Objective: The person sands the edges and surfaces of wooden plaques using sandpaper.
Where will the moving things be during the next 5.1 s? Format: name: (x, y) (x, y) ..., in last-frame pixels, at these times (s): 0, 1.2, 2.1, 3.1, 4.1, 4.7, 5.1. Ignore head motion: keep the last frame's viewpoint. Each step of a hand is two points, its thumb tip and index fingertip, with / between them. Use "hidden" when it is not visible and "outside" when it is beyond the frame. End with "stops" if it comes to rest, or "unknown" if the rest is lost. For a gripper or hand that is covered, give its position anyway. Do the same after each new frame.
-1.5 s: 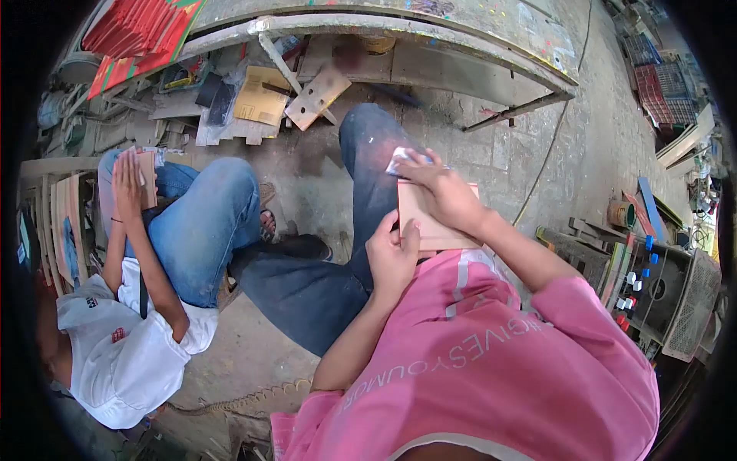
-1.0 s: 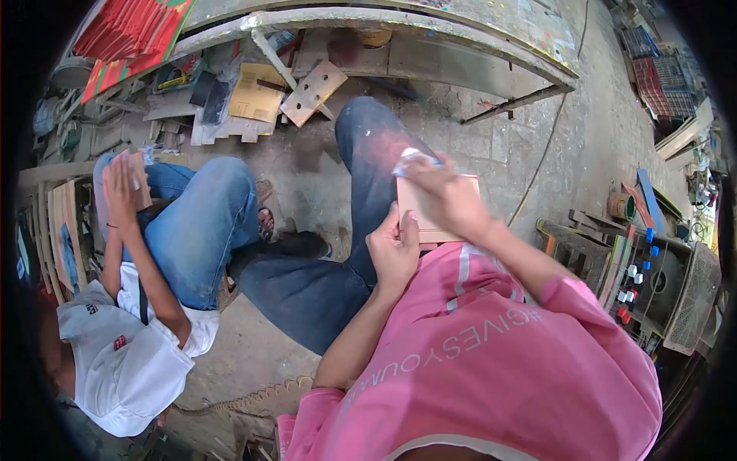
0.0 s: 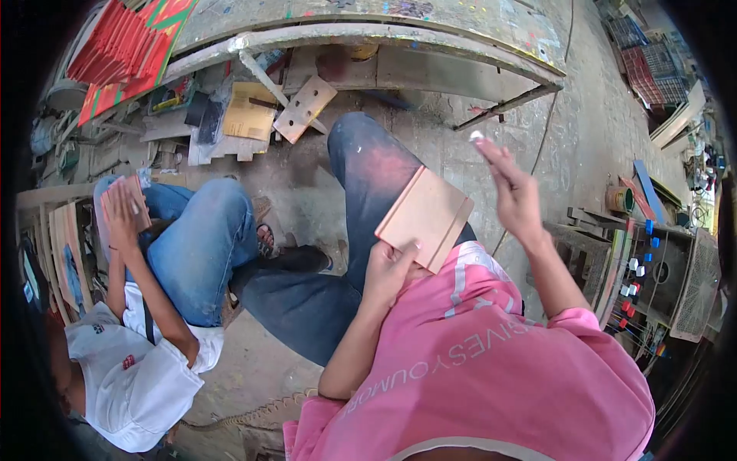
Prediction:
grooved wooden plaque with red edges: (425, 218) (422, 213) (419, 210) (421, 216) (422, 216) (383, 201) (384, 203)
folded maroon sandpaper with white printed back: (478, 139) (432, 149) (457, 126) (420, 164) (441, 197) (442, 177) (394, 154)
left hand: (412, 238)/(416, 234) (409, 236)/(414, 232) (406, 237)/(417, 237) (409, 232)/(417, 236) (407, 229)/(418, 233) (380, 225)/(402, 235) (378, 219)/(387, 240)
right hand: (493, 174)/(477, 150) (451, 179)/(431, 157) (472, 154)/(453, 138) (432, 202)/(415, 179) (474, 216)/(452, 199) (459, 210)/(442, 186) (426, 177)/(396, 162)

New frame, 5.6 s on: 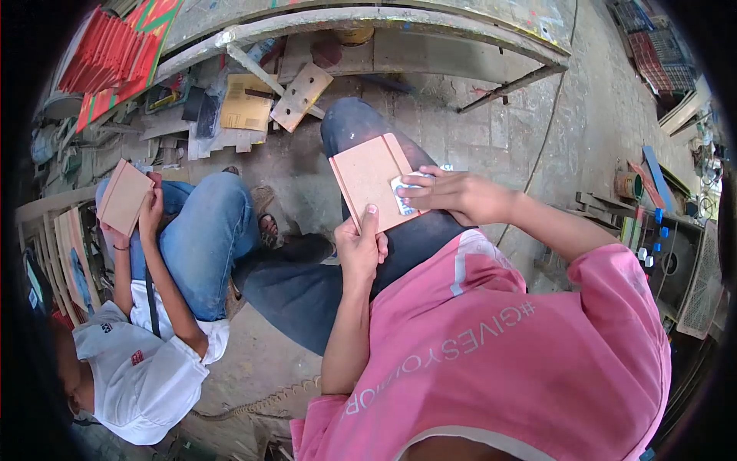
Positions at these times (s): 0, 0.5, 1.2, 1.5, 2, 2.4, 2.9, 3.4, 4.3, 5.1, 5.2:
grooved wooden plaque with red edges: (378, 184) (380, 185) (378, 183) (375, 182) (376, 182) (317, 165) (231, 186) (229, 194) (243, 192) (249, 186) (248, 186)
folded maroon sandpaper with white printed back: (407, 194) (412, 118) (416, 213) (406, 207) (403, 131) (360, 65) (235, 97) (234, 145) (249, 164) (248, 137) (247, 132)
left hand: (371, 204)/(380, 222) (372, 205)/(382, 222) (371, 205)/(378, 225) (365, 202)/(367, 225) (363, 202)/(366, 224) (316, 208)/(329, 213) (224, 219)/(196, 213) (296, 204)/(207, 182) (286, 215)/(213, 182) (288, 209)/(216, 180) (288, 208)/(215, 180)
right hand: (445, 198)/(409, 194) (442, 194)/(407, 200) (453, 199)/(419, 206) (439, 176)/(407, 183) (443, 150)/(407, 151) (381, 55)/(358, 38) (246, 108)/(234, 113) (230, 177)/(225, 141) (235, 189)/(235, 122) (247, 177)/(244, 151) (245, 172)/(242, 147)

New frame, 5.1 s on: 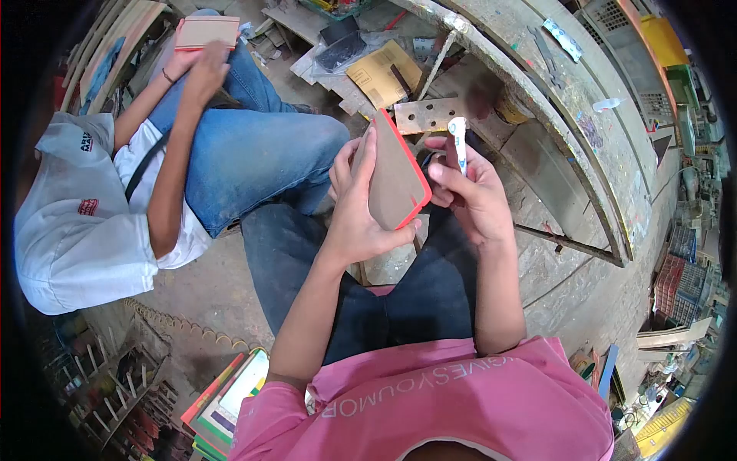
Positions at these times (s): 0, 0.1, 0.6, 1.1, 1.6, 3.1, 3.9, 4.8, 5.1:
grooved wooden plaque with red edges: (397, 173) (397, 172) (410, 188) (405, 190) (405, 167) (371, 193) (364, 192) (375, 182) (378, 174)
folded maroon sandpaper with white printed back: (458, 143) (462, 139) (448, 141) (458, 131) (485, 122) (524, 140) (525, 226) (519, 194) (502, 170)
left hand: (409, 224)/(373, 134) (410, 223)/(372, 133) (413, 243)/(407, 150) (391, 218)/(413, 177) (371, 157)/(384, 149) (335, 196)/(317, 180) (306, 208)/(291, 186) (347, 211)/(321, 196) (344, 212)/(327, 193)
right hand: (430, 176)/(431, 144) (434, 170)/(430, 138) (428, 160)/(428, 129) (450, 126)/(426, 122) (465, 124)/(451, 111) (496, 131)/(497, 129) (437, 224)/(488, 208) (461, 181)/(492, 181) (453, 163)/(477, 165)

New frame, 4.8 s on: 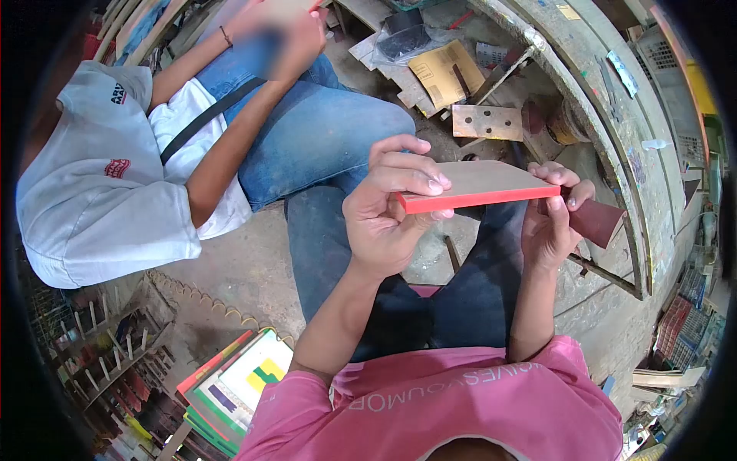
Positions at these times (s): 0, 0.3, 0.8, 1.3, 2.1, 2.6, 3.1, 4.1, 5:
grooved wooden plaque with red edges: (477, 187) (477, 179) (458, 178) (440, 184) (478, 99) (519, 111) (499, 115) (536, 6) (540, 11)
folded maroon sandpaper with white printed back: (594, 221) (580, 196) (548, 170) (521, 165) (564, 181) (592, 172) (557, 152) (521, 140) (438, 215)
left hand: (454, 212)/(433, 192) (449, 212)/(437, 189) (448, 207)/(449, 188) (438, 188)/(437, 183) (446, 27)/(452, 15) (548, 136)/(542, 52) (583, 224)/(590, 60) (569, 18)/outside (427, 193)/(452, 182)
right hand: (549, 200)/(571, 204) (539, 180)/(556, 186) (507, 169)/(524, 174) (483, 181)/(506, 187) (522, 172)/(543, 176) (569, 161)/(570, 167) (538, 156)/(522, 146) (503, 135)/(496, 137) (432, 245)/(430, 238)

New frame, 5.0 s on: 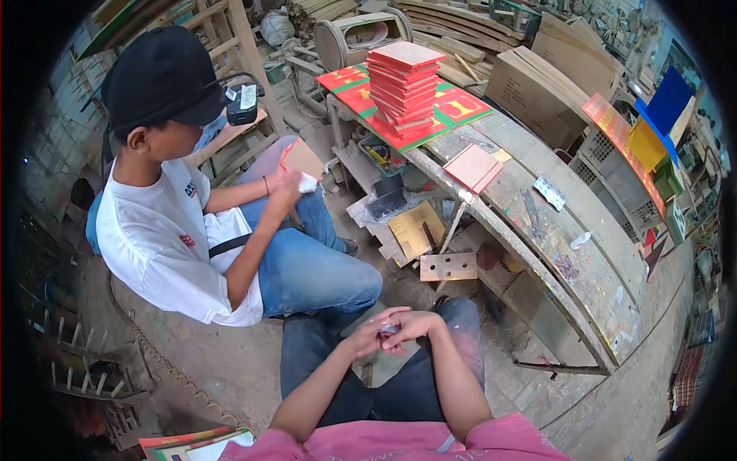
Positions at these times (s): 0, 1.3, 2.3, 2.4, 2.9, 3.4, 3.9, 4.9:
folded maroon sandpaper with white printed back: (389, 330) (385, 330) (385, 330) (385, 329) (389, 325) (428, 286) (461, 270) (504, 189)
left hand: (378, 312)/(402, 309) (390, 312)/(399, 328) (390, 312)/(400, 329) (390, 312)/(400, 328) (389, 309)/(398, 326) (335, 320)/(322, 321) (321, 319)/(286, 320) (319, 316)/(289, 316)
right hand: (383, 349)/(385, 347) (380, 351)/(375, 347) (378, 349)/(374, 347) (377, 349)/(374, 347) (382, 343)/(381, 341) (411, 283)/(411, 297) (444, 264)/(449, 271) (479, 186)/(482, 196)

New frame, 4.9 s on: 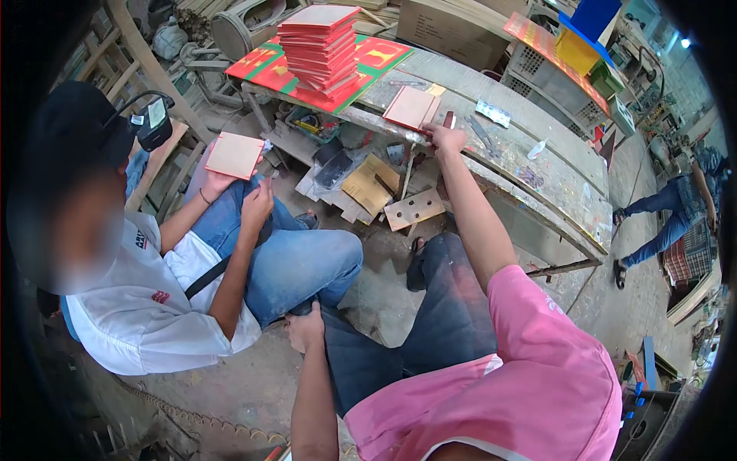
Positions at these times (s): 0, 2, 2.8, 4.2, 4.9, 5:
grooved wooden plaque with red edges: (412, 108) (383, 289) (405, 312) (409, 301) (396, 300) (396, 298)
folded maroon sandpaper with white printed back: (449, 121) (432, 264) (513, 413) (535, 340) (435, 269) (440, 268)
left hand: (315, 304)/(287, 316) (389, 310)/(374, 295) (393, 333)/(414, 285) (368, 296)/(413, 273) (363, 285)/(376, 277) (359, 284)/(376, 277)
right hand: (424, 124)/(429, 133) (416, 287)/(427, 274) (499, 427)/(504, 425) (519, 343)/(523, 347) (409, 274)/(424, 276) (415, 271)/(429, 274)

